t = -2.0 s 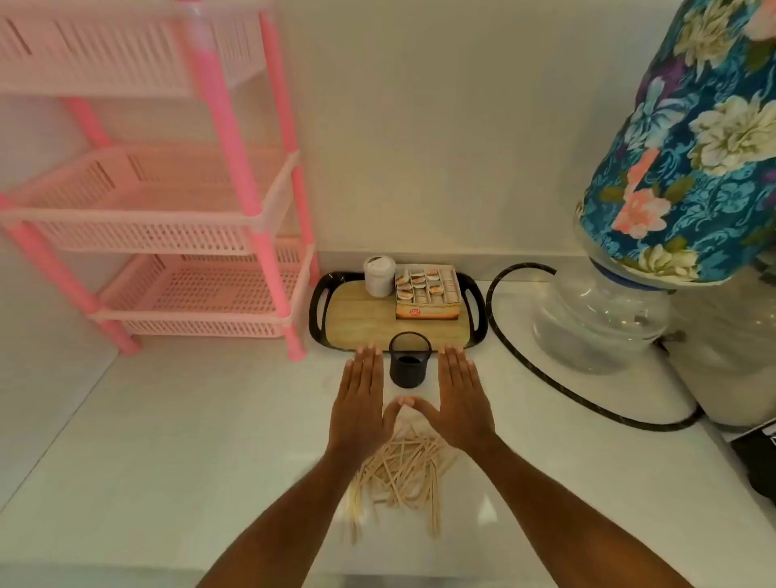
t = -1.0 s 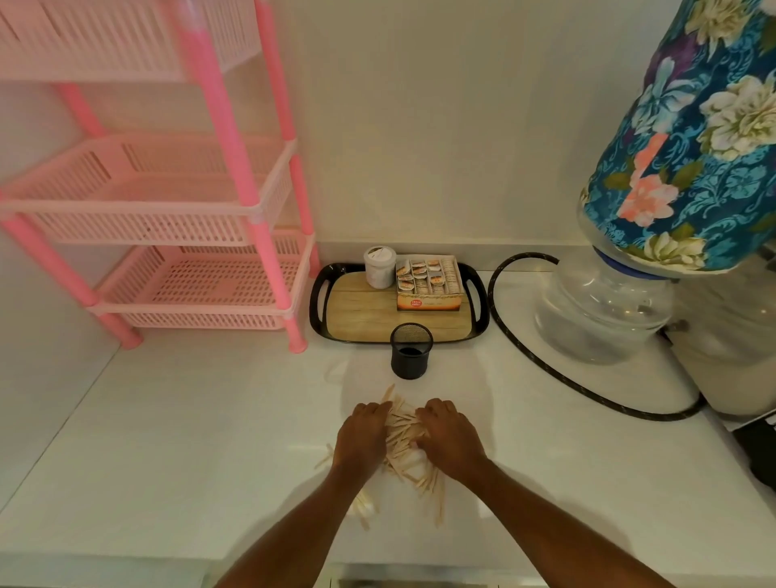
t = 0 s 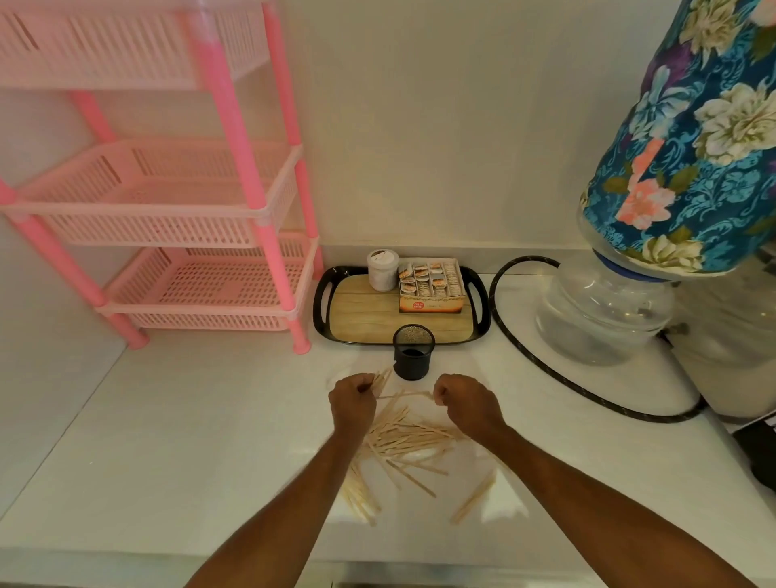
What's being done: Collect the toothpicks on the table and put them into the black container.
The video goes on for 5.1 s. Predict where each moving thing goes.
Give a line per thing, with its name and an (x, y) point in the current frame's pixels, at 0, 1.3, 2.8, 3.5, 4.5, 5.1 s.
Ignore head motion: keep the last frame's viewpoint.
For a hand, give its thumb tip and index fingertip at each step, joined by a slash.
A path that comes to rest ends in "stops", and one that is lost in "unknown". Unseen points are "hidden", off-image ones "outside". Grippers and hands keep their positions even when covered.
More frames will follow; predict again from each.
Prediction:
bunch of wooden toothpicks: (383, 384) (410, 348) (411, 320) (416, 340) stops
left hand: (372, 391)/(378, 382) (408, 351)/(416, 340) (412, 320)/(413, 303) (389, 336)/(391, 323) (368, 436)/(335, 408) (410, 435)/(387, 401)
right hand: (454, 400)/(441, 401) (415, 348)/(410, 343) (419, 318)/(416, 312) (440, 331)/(437, 325) (447, 428)/(484, 392) (405, 457)/(442, 408)

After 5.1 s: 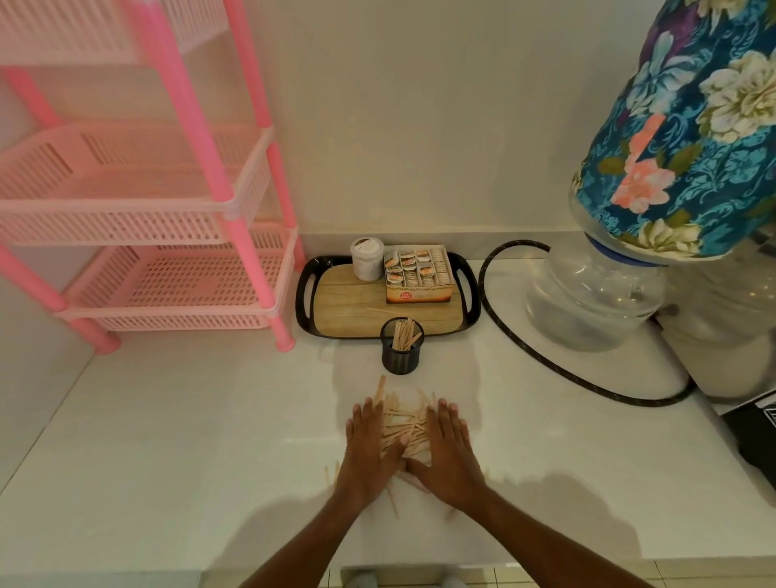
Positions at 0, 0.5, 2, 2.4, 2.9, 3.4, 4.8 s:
pile of wooden toothpicks: (404, 430) (391, 439) stops
bunch of wooden toothpicks: hidden hidden (400, 397) (393, 360) (406, 324) (404, 293) (402, 336)
left hand: (401, 434)/(376, 399) (387, 503)/(331, 447) (338, 448)/(351, 442) (388, 375)/(390, 363) (401, 328)/(401, 318) (397, 290)/(400, 284) (381, 406)/(361, 397)
right hand: (397, 457)/(433, 403) (388, 468)/(427, 410) (429, 401)/(412, 401) (404, 370)/(399, 361) (409, 326)/(406, 314) (407, 291)/(411, 275) (438, 402)/(443, 390)

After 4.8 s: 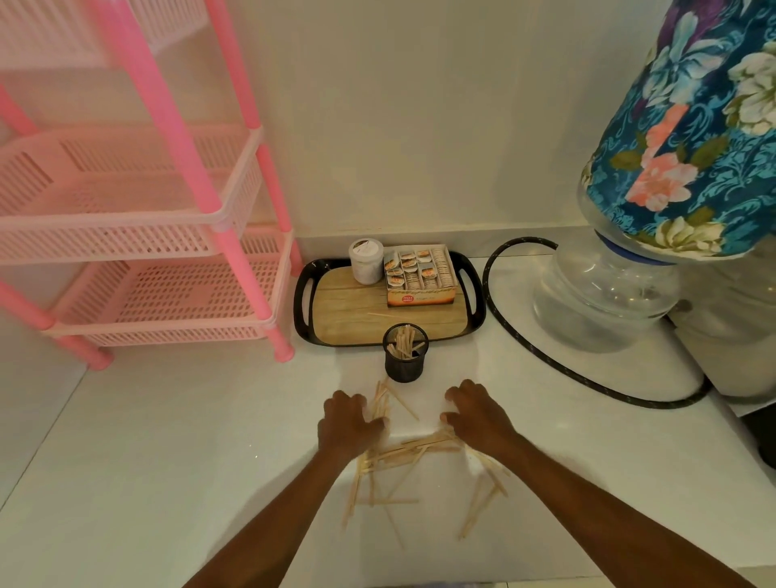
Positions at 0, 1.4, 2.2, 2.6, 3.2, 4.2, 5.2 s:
pile of wooden toothpicks: (406, 452) (406, 451) (415, 453) (407, 453) (400, 453) (414, 457) (434, 446)
bunch of wooden toothpicks: hidden hidden hidden hidden hidden (408, 405) (429, 325)
left hand: (386, 418)/(365, 408) (397, 457)/(384, 423) (409, 470)/(379, 442) (414, 462)/(389, 419) (388, 460)/(387, 430) (372, 434)/(371, 419) (406, 457)/(405, 442)
right hand: (445, 412)/(450, 398) (406, 476)/(411, 403) (429, 484)/(449, 409) (406, 489)/(417, 414) (438, 439)/(422, 440) (430, 413)/(424, 418) (422, 326)/(423, 320)

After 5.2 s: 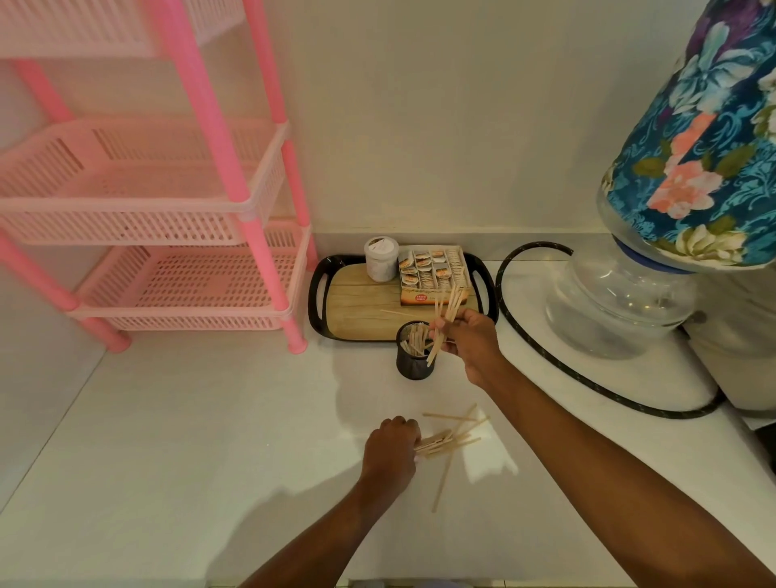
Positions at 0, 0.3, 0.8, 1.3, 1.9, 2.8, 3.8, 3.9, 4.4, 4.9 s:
pile of wooden toothpicks: (444, 443) (442, 446) (441, 442) (440, 440) (423, 446) (423, 446) (423, 446) (423, 446) (436, 440) (428, 438)
bunch of wooden toothpicks: (444, 323) (442, 307) (433, 318) (417, 338) hidden hidden hidden hidden hidden hidden
bunch of wooden toothpicks: hidden hidden hidden hidden (408, 410) (420, 345) (419, 339) hidden hidden hidden
left hand: (415, 452)/(415, 438) (410, 452)/(415, 441) (408, 452)/(414, 439) (412, 450)/(415, 437) (402, 427)/(403, 430) (417, 344)/(426, 341) (389, 361)/(386, 349) (408, 396)/(393, 379) (441, 476)/(420, 417) (408, 441)/(406, 428)
right hand: (437, 324)/(438, 318) (435, 312)/(435, 306) (423, 331)/(426, 330) (436, 323)/(436, 315) (465, 362)/(457, 352) (416, 338)/(414, 335) (458, 340)/(450, 339) (457, 365)/(456, 361) (449, 461)/(441, 413) (450, 433)/(445, 423)

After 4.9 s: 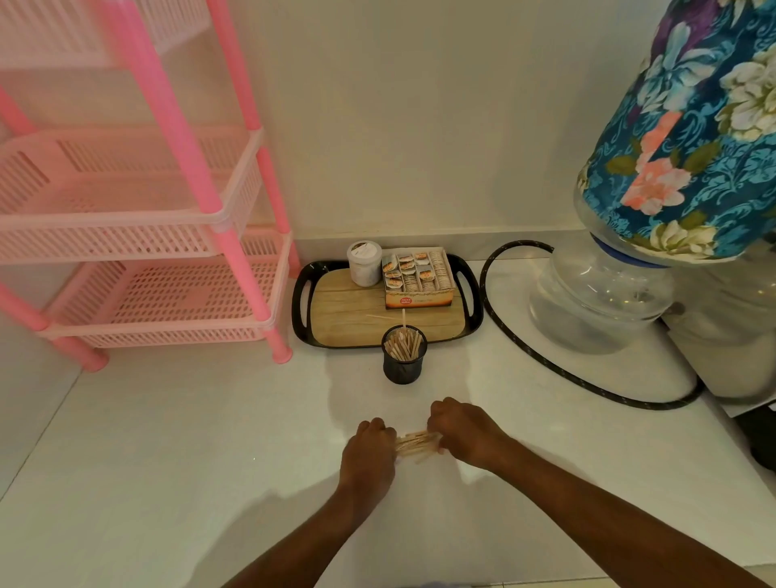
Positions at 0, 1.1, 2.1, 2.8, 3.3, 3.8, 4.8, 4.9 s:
bunch of wooden toothpicks: hidden hidden (399, 406) (408, 383) (407, 330) (405, 329) (404, 344) hidden
left hand: (397, 447)/(395, 434) (391, 442)/(391, 434) (398, 404)/(407, 404) (412, 385)/(409, 372) (408, 334)/(406, 315) (405, 337)/(408, 321) (400, 444)/(395, 389) (402, 436)/(400, 396)
right hand: (439, 437)/(434, 426) (443, 435)/(427, 423) (423, 411)/(418, 405) (408, 387)/(409, 382) (411, 336)/(410, 329) (409, 335)/(409, 328) (431, 450)/(418, 405) (426, 439)/(415, 415)

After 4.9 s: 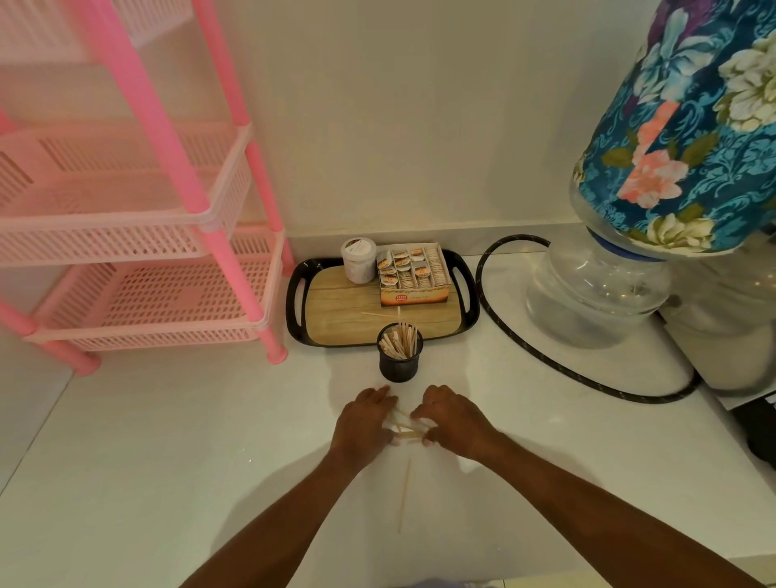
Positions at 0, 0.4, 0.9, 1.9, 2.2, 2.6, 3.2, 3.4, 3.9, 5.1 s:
pile of wooden toothpicks: (407, 432) (404, 430) (410, 435) (406, 438) (406, 438) (406, 438) (401, 439) (402, 432) (403, 416) (400, 341)
left hand: (399, 434)/(396, 394) (379, 423)/(387, 392) (382, 428)/(386, 400) (393, 445)/(388, 406) (399, 453)/(407, 416) (388, 462)/(392, 413) (374, 441)/(383, 414) (367, 441)/(378, 419) (403, 418)/(410, 421) (373, 341)/(369, 331)
right hand: (423, 437)/(412, 413) (414, 483)/(405, 481) (435, 452)/(441, 436) (424, 441)/(419, 425) (434, 432)/(419, 423) (425, 434)/(419, 426) (434, 448)/(423, 434) (427, 435)/(421, 429) (408, 422)/(416, 423) (437, 370)/(430, 377)

